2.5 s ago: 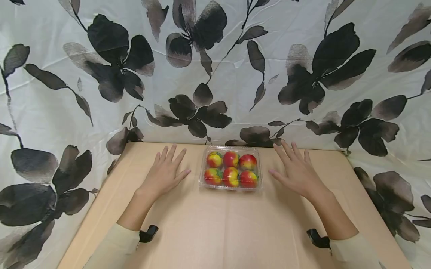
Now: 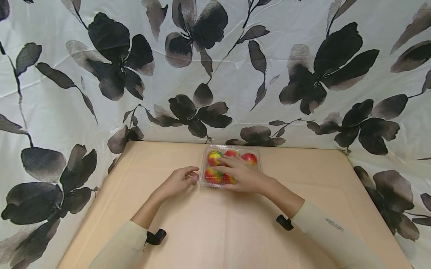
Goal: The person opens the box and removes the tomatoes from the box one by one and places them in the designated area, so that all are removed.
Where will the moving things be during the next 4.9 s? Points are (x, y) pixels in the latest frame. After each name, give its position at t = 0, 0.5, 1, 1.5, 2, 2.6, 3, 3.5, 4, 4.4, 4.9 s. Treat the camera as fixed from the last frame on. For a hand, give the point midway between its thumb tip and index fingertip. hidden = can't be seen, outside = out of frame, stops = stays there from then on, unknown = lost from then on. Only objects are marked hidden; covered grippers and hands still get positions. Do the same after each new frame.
left hand: (196, 175) (198, 179) (195, 183) stops
right hand: (215, 180) (209, 184) (201, 192) (200, 194) (201, 191) (200, 189) (198, 189) (199, 187) stops

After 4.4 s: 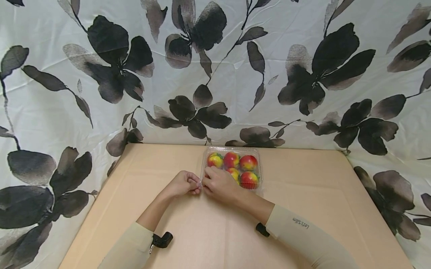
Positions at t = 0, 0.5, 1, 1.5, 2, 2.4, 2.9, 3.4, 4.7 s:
left hand: (197, 186) (197, 184) (198, 184) (198, 184) (197, 185) (198, 185) (197, 183) (193, 174) (207, 170)
right hand: (202, 185) (203, 183) (202, 182) (202, 185) (201, 186) (203, 186) (206, 189) (219, 185) (254, 185)

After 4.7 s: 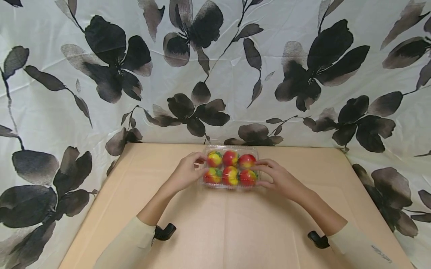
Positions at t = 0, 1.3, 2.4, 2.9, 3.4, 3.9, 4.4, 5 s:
left hand: (208, 167) (241, 178) (259, 191) (259, 191) (259, 188) (258, 187) stops
right hand: (254, 179) (265, 186) (262, 191) stops

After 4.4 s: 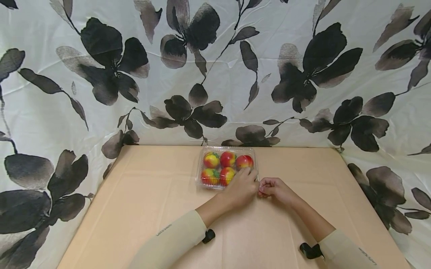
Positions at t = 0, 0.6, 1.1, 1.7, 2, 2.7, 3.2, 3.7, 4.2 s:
clear plastic clamshell box lid: (228, 166) (228, 166) (228, 165) (228, 166) (228, 165) (228, 163) (228, 159) (228, 154) (229, 150)
left hand: (256, 184) (256, 184) (255, 184) (256, 183) (257, 184) (256, 184) (257, 178) (254, 167) (243, 158)

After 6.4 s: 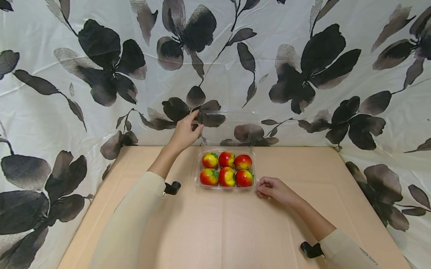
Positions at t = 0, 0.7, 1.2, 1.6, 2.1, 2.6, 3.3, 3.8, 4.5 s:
left hand: (199, 117) (198, 121) (196, 133) (196, 148) (193, 161) (192, 170) (196, 177) (197, 180) (197, 181)
right hand: (257, 190) (266, 176) (266, 169) (264, 166) (261, 167) (254, 170) (249, 173) (245, 179) (240, 183)

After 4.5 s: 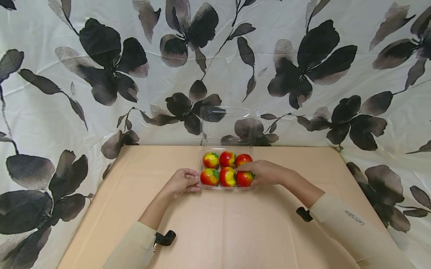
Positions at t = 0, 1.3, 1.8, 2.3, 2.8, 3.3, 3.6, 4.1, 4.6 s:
red and yellow tomato: (244, 178) (244, 178) (244, 178) (244, 178) (245, 177) (246, 175) (249, 174) (257, 172) (268, 170)
right hand: (240, 181) (240, 182) (241, 182) (241, 182) (242, 180) (243, 179) (245, 177) (252, 175) (263, 173)

